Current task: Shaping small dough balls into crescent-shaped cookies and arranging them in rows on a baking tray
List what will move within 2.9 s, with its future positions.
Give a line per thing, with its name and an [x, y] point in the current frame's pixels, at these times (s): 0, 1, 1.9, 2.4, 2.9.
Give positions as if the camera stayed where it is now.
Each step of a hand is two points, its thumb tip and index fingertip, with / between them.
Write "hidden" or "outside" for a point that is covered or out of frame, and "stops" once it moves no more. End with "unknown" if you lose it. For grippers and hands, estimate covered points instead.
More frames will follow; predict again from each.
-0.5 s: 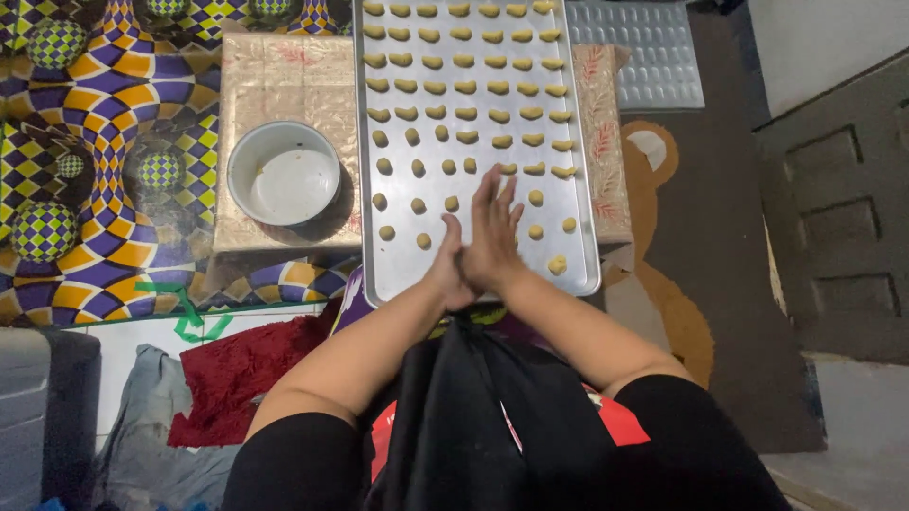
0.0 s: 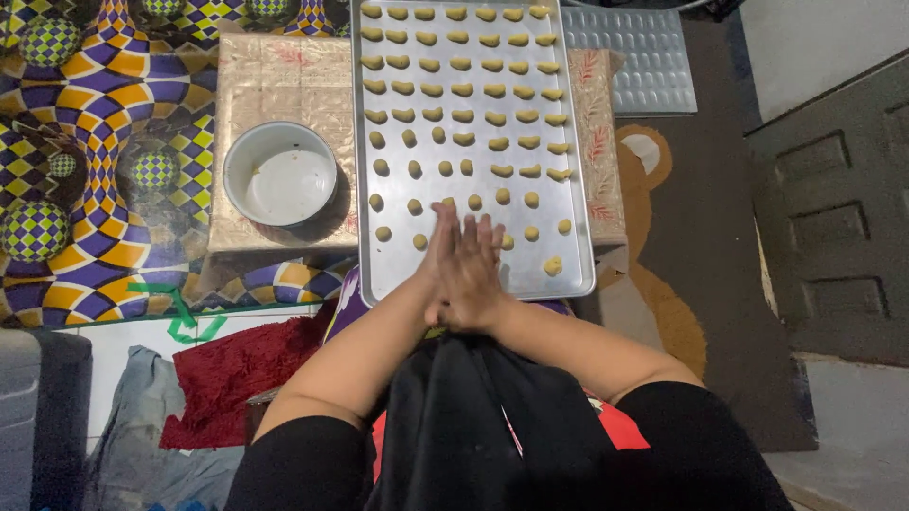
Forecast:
small yellow dough piece: [460, 267] [447, 276] hidden hidden [432, 283]
left hand: [434, 204]/[476, 212] [404, 230]/[484, 237] [419, 306]/[423, 226] [412, 228]/[438, 238] [409, 229]/[453, 253]
right hand: [419, 329]/[444, 227] [427, 261]/[469, 191] [405, 303]/[441, 213] [397, 333]/[413, 244] [424, 265]/[448, 208]

